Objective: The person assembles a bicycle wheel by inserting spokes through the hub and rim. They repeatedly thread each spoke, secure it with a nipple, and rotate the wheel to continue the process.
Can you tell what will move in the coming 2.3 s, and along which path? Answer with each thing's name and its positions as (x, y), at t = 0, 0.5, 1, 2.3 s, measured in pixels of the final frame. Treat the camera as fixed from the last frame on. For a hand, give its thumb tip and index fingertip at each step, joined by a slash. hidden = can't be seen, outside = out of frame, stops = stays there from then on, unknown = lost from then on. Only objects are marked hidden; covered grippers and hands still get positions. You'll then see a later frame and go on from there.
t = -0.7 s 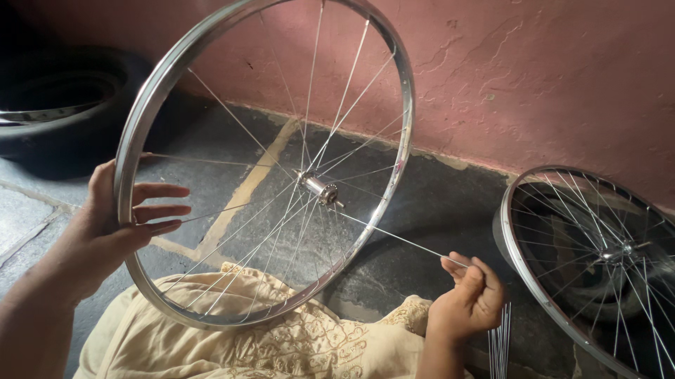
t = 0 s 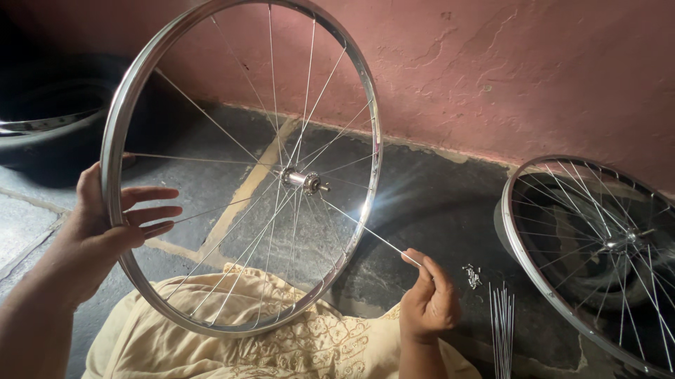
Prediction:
thin metal spoke: (371, 232) (366, 233) (387, 221) (395, 220)
right hand: (426, 262)/(429, 256) (421, 267)/(426, 261) (461, 262)/(462, 252) (472, 257)/(470, 250)

